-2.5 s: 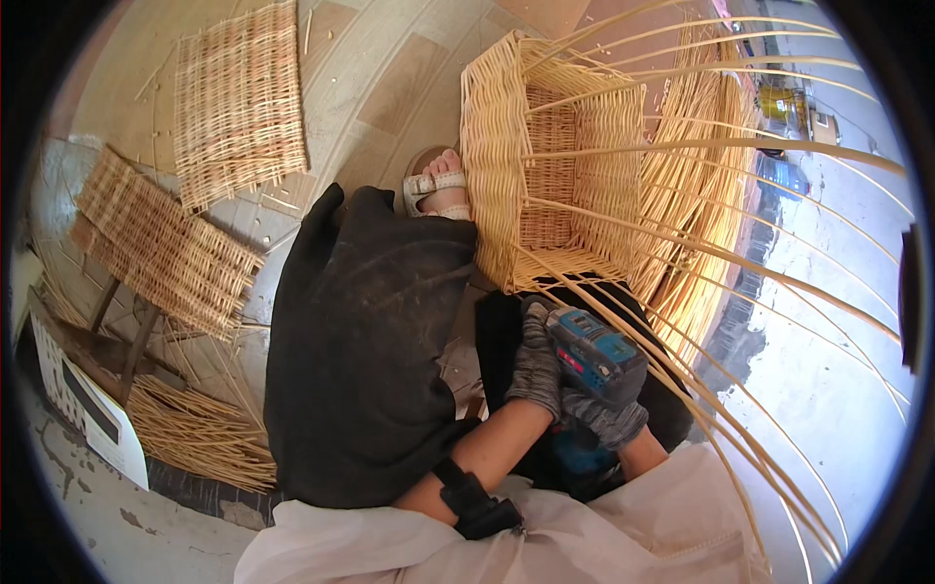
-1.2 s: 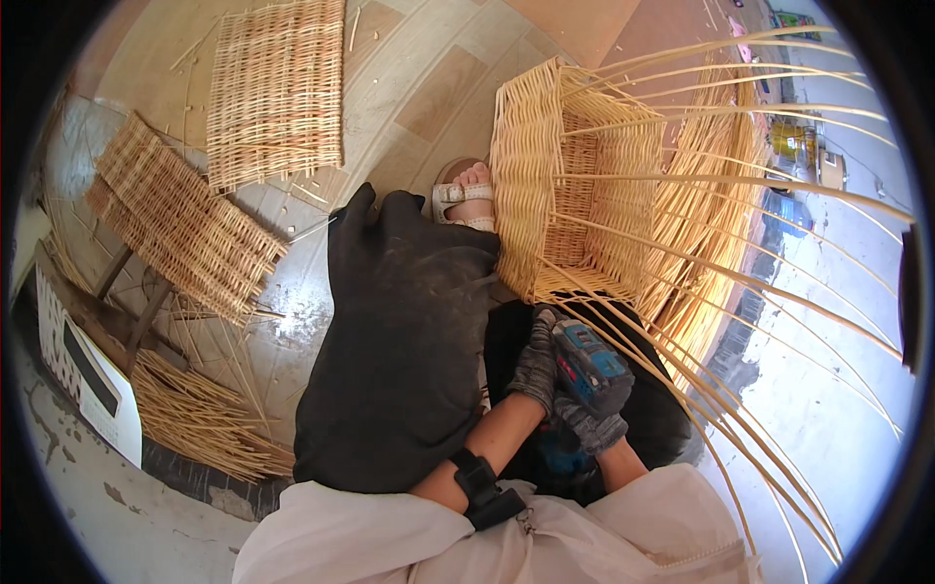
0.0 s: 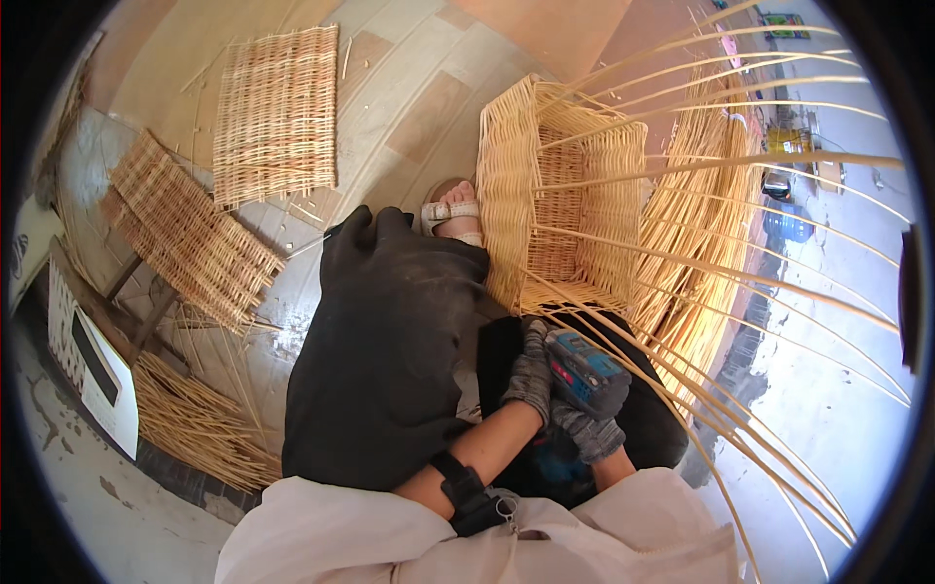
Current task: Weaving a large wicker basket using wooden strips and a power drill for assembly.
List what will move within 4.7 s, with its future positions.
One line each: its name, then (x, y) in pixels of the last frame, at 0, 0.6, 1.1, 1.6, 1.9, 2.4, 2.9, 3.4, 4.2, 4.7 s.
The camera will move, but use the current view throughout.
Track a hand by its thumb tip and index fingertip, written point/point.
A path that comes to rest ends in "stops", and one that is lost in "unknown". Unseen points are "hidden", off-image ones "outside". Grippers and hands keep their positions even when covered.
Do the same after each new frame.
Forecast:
teal cordless power drill: (580, 397) (611, 511) (625, 444) (607, 400) (607, 397) (605, 395) (605, 391) (601, 390) (596, 390) (593, 387)
left hand: (540, 322)/(556, 340) (626, 462)/(646, 459) (606, 355)/(630, 369) (577, 316)/(609, 327) (574, 317)/(602, 326) (568, 312)/(602, 329) (568, 315)/(590, 324) (566, 312)/(590, 324) (557, 310)/(580, 320) (553, 308)/(575, 317)
right hand: (554, 389)/(567, 356) (597, 489)/(609, 456) (597, 457)/(598, 427) (589, 397)/(588, 381) (590, 392)/(590, 374) (587, 388)/(588, 370) (587, 375)/(584, 356) (588, 364)/(583, 346) (569, 356)/(567, 342) (569, 347)/(566, 329)

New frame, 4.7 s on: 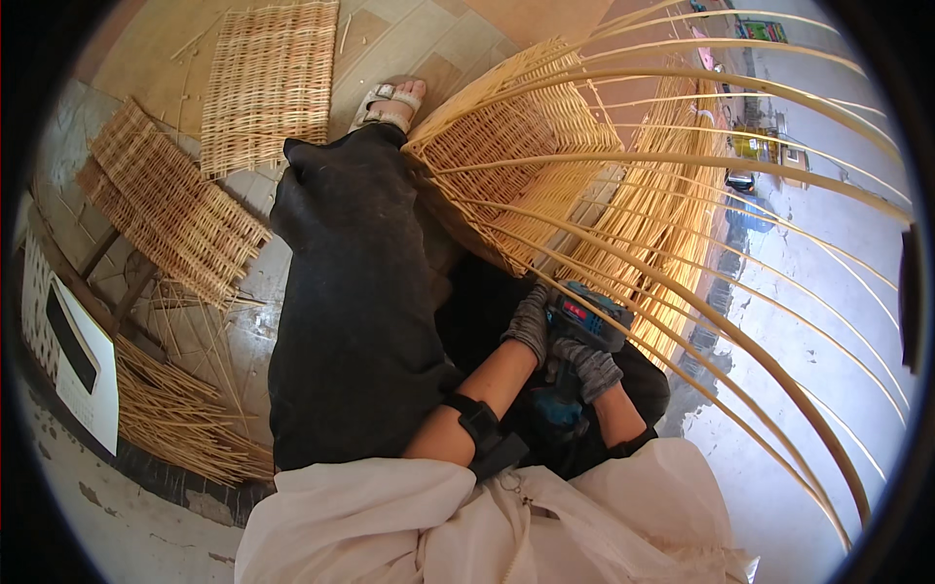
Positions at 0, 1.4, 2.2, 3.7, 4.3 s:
teal cordless power drill: (579, 352) (639, 414) (582, 434) (603, 403) (585, 350)
left hand: (539, 277)/(558, 287) (641, 337)/(648, 356) (590, 365)/(596, 374) (558, 336)/(602, 331) (546, 278)/(569, 285)
right hand: (555, 315)/(550, 299) (611, 417)/(609, 396) (589, 417)/(584, 378) (572, 405)/(586, 355) (553, 353)/(565, 313)

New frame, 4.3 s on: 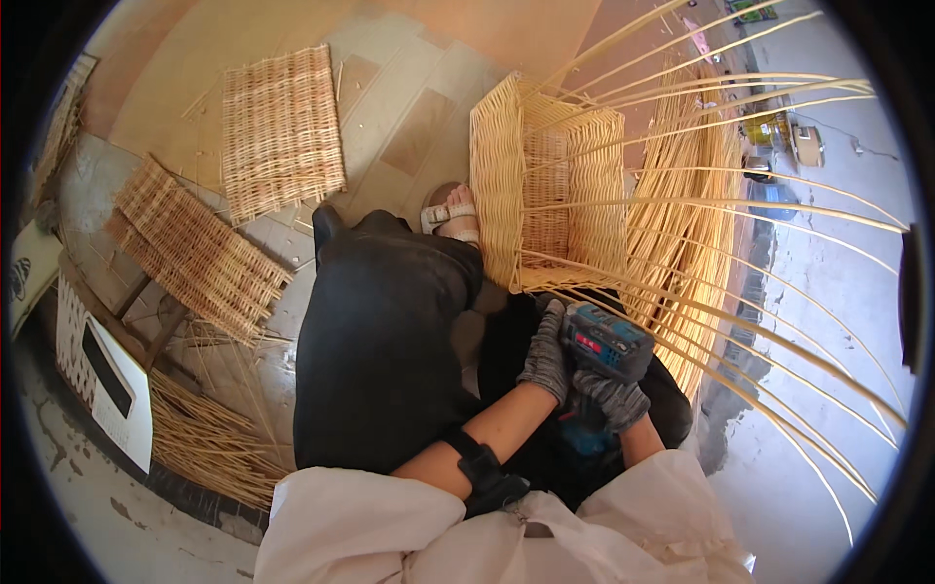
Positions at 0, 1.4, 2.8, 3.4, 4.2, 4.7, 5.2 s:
teal cordless power drill: (599, 368) (594, 358) (587, 366) (588, 363) (579, 358) (583, 353) (615, 450)
left hand: (552, 299)/(579, 303) (542, 291)/(564, 291) (534, 294)/(556, 301) (536, 297)/(558, 303) (529, 292)/(551, 298) (535, 290)/(559, 298) (608, 376)/(631, 386)
right hand: (568, 373)/(577, 332) (558, 346)/(567, 301) (550, 353)/(560, 317) (548, 349)/(554, 311) (543, 347)/(550, 310) (546, 346)/(549, 307) (595, 434)/(608, 397)

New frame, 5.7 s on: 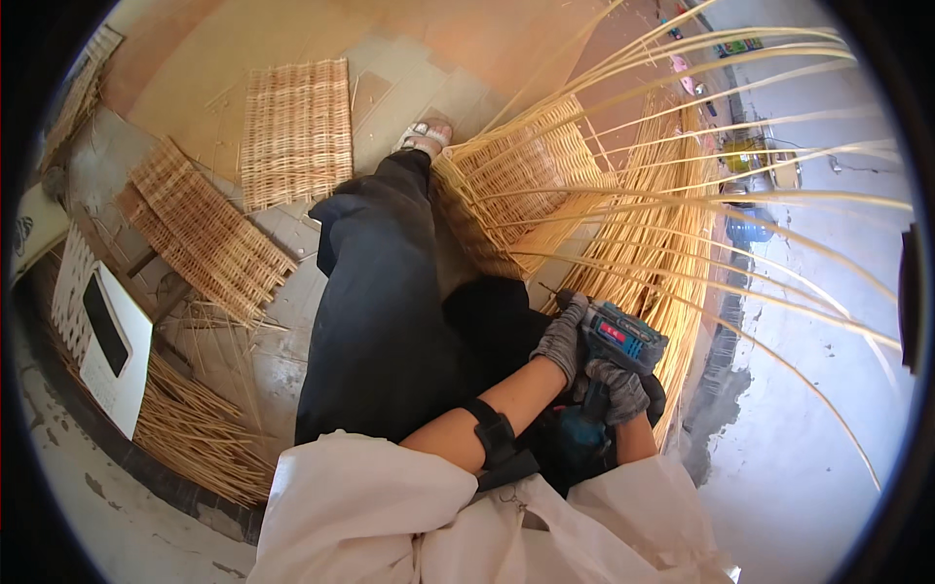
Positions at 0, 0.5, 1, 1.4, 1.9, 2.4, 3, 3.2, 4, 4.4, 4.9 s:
teal cordless power drill: (609, 368) (595, 361) (591, 357) (597, 346) (589, 354) (585, 355) (581, 351) (581, 349) (693, 444) (578, 488) (504, 488)
left hand: (576, 294)/(604, 309) (563, 288)/(585, 300) (559, 285)/(580, 293) (554, 279)/(569, 289) (552, 289)/(568, 295) (548, 286)/(563, 294) (544, 282)/(559, 290) (545, 282)/(560, 289) (741, 434)/(729, 433) (598, 381)/(584, 358) (248, 359)/(253, 354)
right hand: (589, 369)/(590, 343) (573, 358)/(569, 340) (573, 352)/(567, 337) (575, 338)/(571, 327) (562, 346)/(560, 331) (556, 353)/(555, 332) (560, 333)/(552, 319) (559, 322)/(551, 307) (710, 506)/(702, 463) (582, 497)/(584, 503) (487, 485)/(490, 484)

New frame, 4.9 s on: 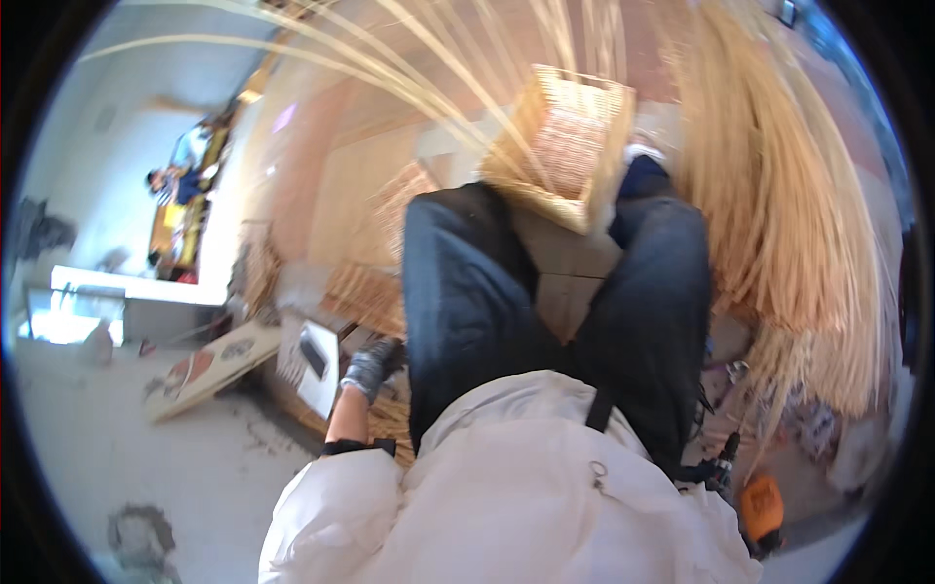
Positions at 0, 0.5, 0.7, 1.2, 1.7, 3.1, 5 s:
small bunch of wicker rods: hidden hidden hidden hidden hidden (312, 221) (304, 286)
left hand: (387, 342)/(396, 343) (411, 435)/(416, 447) (438, 457)/(439, 472) (456, 401)/(457, 408) (480, 442)/(478, 449) (350, 245)/(365, 223) (345, 327)/(324, 305)
right hand: (692, 470)/(700, 470) (768, 346)/(767, 339) (794, 224)/(793, 218) (823, 195)/(818, 181) (838, 194)/(835, 179) (418, 248)/(413, 238) (375, 306)/(390, 303)

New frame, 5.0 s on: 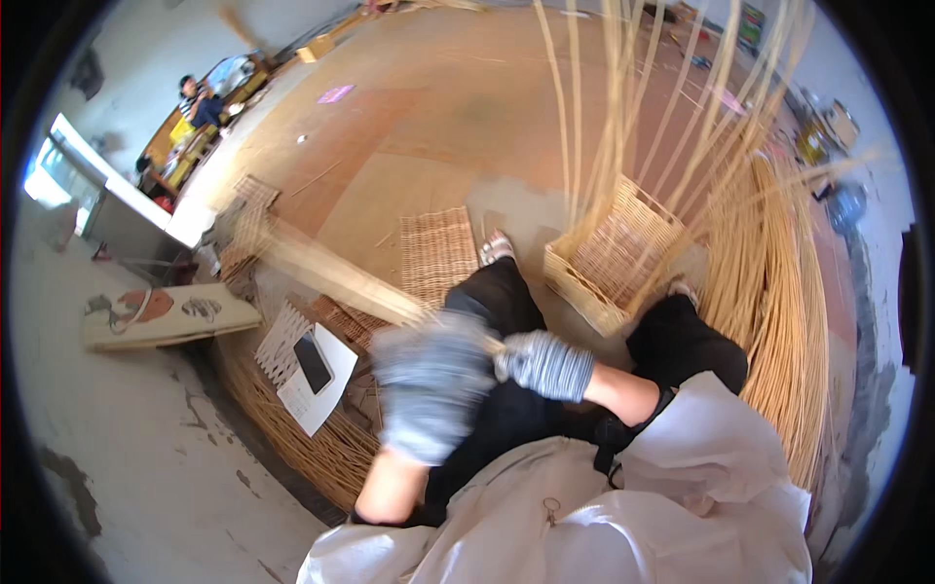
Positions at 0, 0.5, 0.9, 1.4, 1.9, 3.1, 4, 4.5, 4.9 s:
small bunch of wicker rods: (402, 310) (540, 324) (591, 452) (645, 391) (647, 380) (642, 380) (697, 397) (697, 406) (701, 410)
purple-handled cutting tool: hidden hidden (728, 467) hidden hidden hidden (744, 390) (730, 395) (737, 404)
left hand: (435, 370)/(420, 340) (468, 302)/(464, 293) (578, 453)/(562, 455) (642, 405)/(630, 413) (648, 397)/(630, 398) (640, 392)/(629, 394) (688, 412)/(675, 417) (691, 416)/(674, 422) (696, 420)/(676, 427)
right hand: (493, 365)/(497, 364) (642, 399)/(644, 405) (625, 461)/(633, 457) (663, 481)/(668, 486) (653, 490)/(657, 495) (608, 427)/(612, 422) (745, 375)/(748, 361) (738, 375)/(738, 357) (743, 391)/(748, 374)

